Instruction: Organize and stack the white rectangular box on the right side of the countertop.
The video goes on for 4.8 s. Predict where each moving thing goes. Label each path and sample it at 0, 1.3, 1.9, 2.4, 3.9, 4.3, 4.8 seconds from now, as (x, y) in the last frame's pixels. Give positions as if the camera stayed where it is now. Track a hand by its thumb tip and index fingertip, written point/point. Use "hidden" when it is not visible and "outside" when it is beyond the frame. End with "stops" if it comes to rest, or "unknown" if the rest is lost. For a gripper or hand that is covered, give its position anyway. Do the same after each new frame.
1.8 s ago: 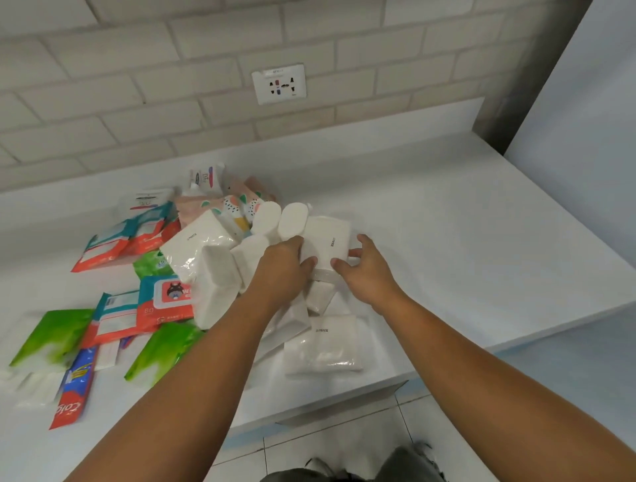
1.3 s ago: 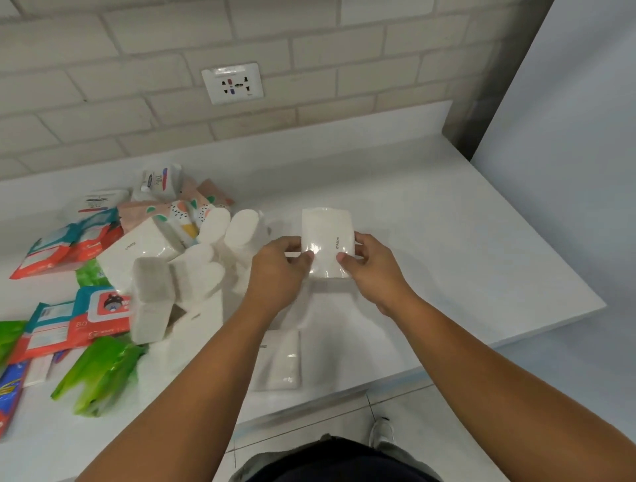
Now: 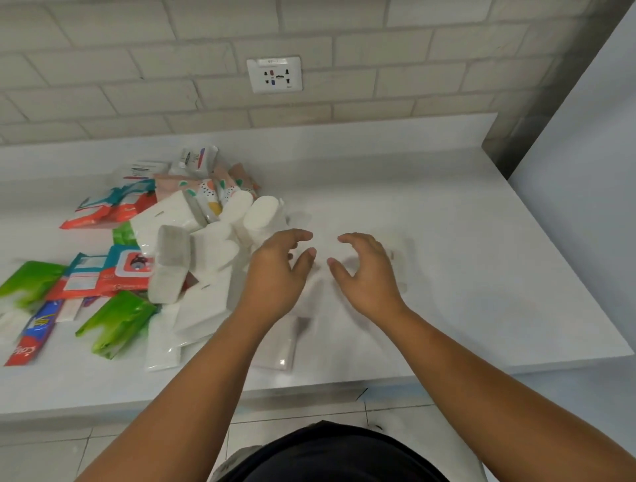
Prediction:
white rectangular tissue pack: (396, 266) (396, 266) (388, 264) (382, 261) (390, 257) stops
white rectangular tissue pack: (207, 306) (234, 285) (369, 264) (447, 262) (438, 272) stops
white rectangular tissue pack: (276, 345) (276, 345) (276, 345) (276, 345) (276, 345) (257, 340) (266, 334)
left hand: (310, 250)/(309, 234) (215, 291)/(215, 270) (343, 258)/(341, 251) (379, 257)/(360, 239) (269, 312)/(268, 294) (247, 349)/(244, 314) (253, 328)/(254, 293)
right hand: (330, 258)/(339, 237) (252, 298)/(268, 260) (388, 269)/(407, 272) (459, 258)/(470, 252) (275, 333)/(288, 288) (264, 379)/(279, 311) (289, 361)/(283, 303)

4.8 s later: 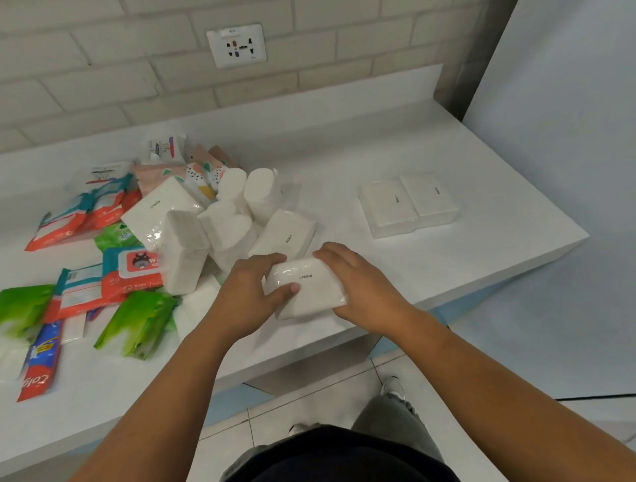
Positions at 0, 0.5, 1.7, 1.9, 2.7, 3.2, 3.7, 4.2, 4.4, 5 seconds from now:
white rectangular tissue pack: (307, 286) (396, 204) (435, 177) stops
white rectangular tissue pack: (285, 237) (285, 237) (285, 237) (285, 237) (294, 231) (301, 239) (350, 179) (393, 190) (393, 190) (392, 184)
left hand: (294, 283)/(283, 254) (379, 215)/(368, 204) (431, 179)/(421, 193) (421, 170)/(397, 170) (293, 249)/(276, 230) (291, 241)/(285, 227) (344, 188)/(327, 175) (388, 186)/(368, 185) (391, 185)/(376, 188) (377, 173)/(355, 169)
right hand: (332, 306)/(315, 255) (423, 206)/(427, 178) (447, 178)/(445, 176) (452, 162)/(458, 145) (312, 244)/(310, 232) (319, 241)/(319, 222) (382, 179)/(383, 157) (441, 166)/(443, 163) (437, 176)/(433, 168) (435, 164)/(448, 141)

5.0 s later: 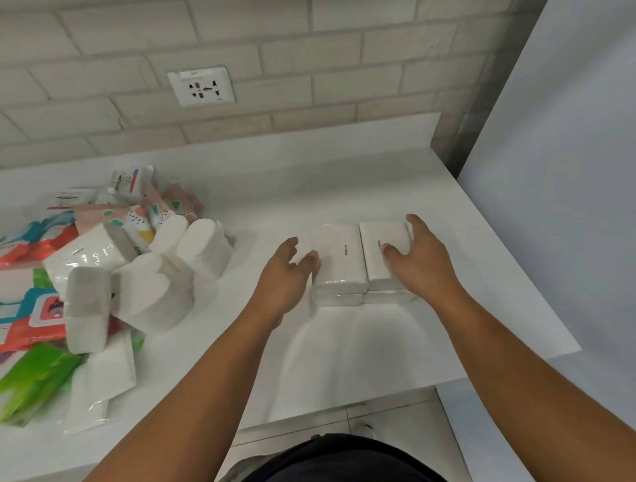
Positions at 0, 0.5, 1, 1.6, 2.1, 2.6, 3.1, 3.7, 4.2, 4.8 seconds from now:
white rectangular tissue pack: (87, 309) (87, 309) (90, 304) (95, 288) (202, 280) (361, 344) (392, 333) (394, 324) (398, 343) (398, 343)
white rectangular tissue pack: (87, 253) (87, 253) (87, 253) (87, 253) (87, 253) (87, 253) (87, 253) (87, 253) (87, 253) (102, 273)
left hand: (312, 248)/(297, 235) (156, 280)/(149, 254) (102, 332)/(60, 297) (101, 319)/(62, 277) (174, 288)/(167, 261) (343, 329)/(331, 305) (385, 330)/(366, 316) (368, 313)/(356, 302) (205, 281)/(206, 266) (83, 291)/(57, 270)
right hand: (385, 243)/(408, 215) (202, 274)/(209, 248) (62, 307)/(91, 274) (65, 297)/(101, 245) (224, 310)/(234, 277) (369, 347)/(379, 325) (404, 331)/(409, 322) (409, 312)/(424, 290) (243, 292)/(248, 273) (91, 265)/(101, 234)

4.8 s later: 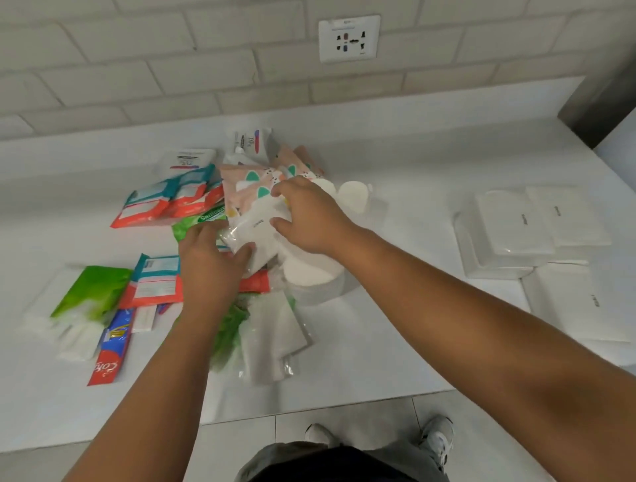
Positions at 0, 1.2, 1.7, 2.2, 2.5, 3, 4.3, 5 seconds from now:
white rectangular tissue pack: (513, 226) (513, 226) (513, 226) (513, 226) (513, 226) (518, 228) (598, 181) (623, 197)
white rectangular tissue pack: (256, 232) (418, 212) (579, 282) (584, 290) (579, 289) (589, 306) stops
left hand: (252, 247)/(225, 225) (423, 206)/(398, 179) (594, 275)/(585, 284) (602, 272)/(580, 294) (590, 269)/(586, 291) (525, 228)/(480, 223) (573, 184)/(556, 204) (573, 185)/(545, 213)
right hand: (272, 220)/(274, 189) (444, 217)/(447, 188) outside/(612, 276) outside/(618, 290) (632, 283)/(598, 274) (590, 237)/(580, 214) outside/(602, 196) (628, 203)/(602, 209)

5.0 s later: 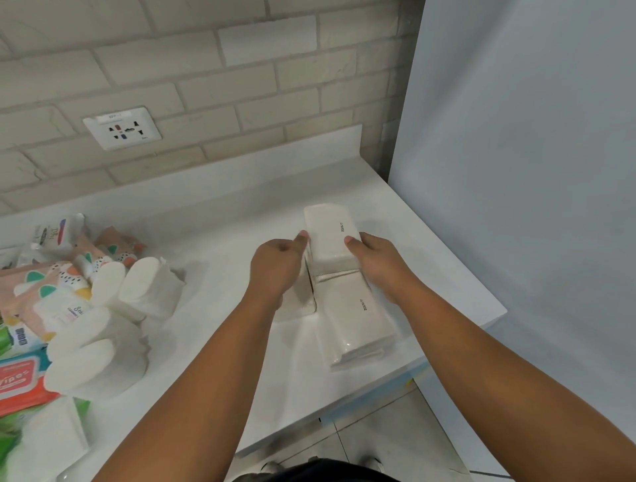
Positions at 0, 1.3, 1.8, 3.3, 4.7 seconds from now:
white rectangular tissue pack: (297, 296) (326, 291) (356, 299) (358, 290) (370, 164)
white rectangular tissue pack: (332, 236) (342, 235) (342, 235) (338, 222) (347, 129)
white rectangular tissue pack: (360, 357) (360, 357) (360, 357) hidden (373, 207)
white rectangular tissue pack: (352, 314) (352, 314) (352, 314) (361, 337) (374, 195)
left hand: (305, 231)/(300, 255) (329, 294)/(325, 297) (366, 296)/(332, 295) (335, 252)/(331, 245) (349, 141)/(343, 152)
right hand: (348, 237)/(340, 243) (374, 272)/(352, 283) (383, 246)/(349, 259) (367, 237)/(348, 248) (372, 132)/(364, 151)

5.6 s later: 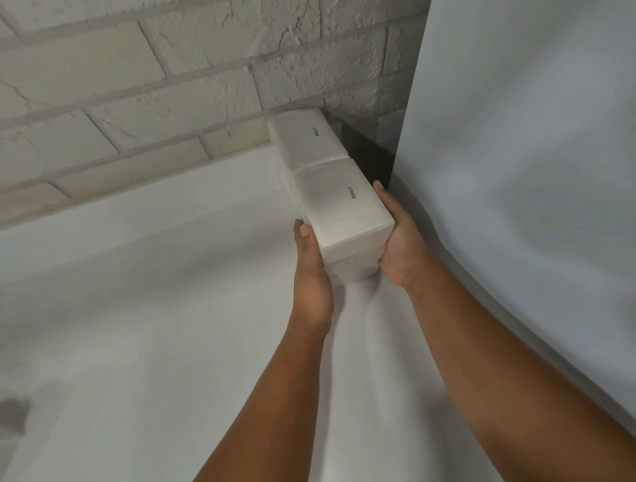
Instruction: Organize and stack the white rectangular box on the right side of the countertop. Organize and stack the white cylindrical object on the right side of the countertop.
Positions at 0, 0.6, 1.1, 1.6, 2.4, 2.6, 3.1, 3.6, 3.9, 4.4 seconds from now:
white rectangular tissue pack: (354, 272) (348, 261) stops
white rectangular tissue pack: (354, 256) (346, 243) stops
left hand: (306, 224)/(324, 211) (283, 233)/(267, 216) (72, 396)/(70, 348) outside outside outside outside outside outside outside
right hand: (375, 185)/(344, 192) (382, 183)/(381, 173) (122, 379)/(137, 331) outside outside outside outside outside outside outside/(85, 468)

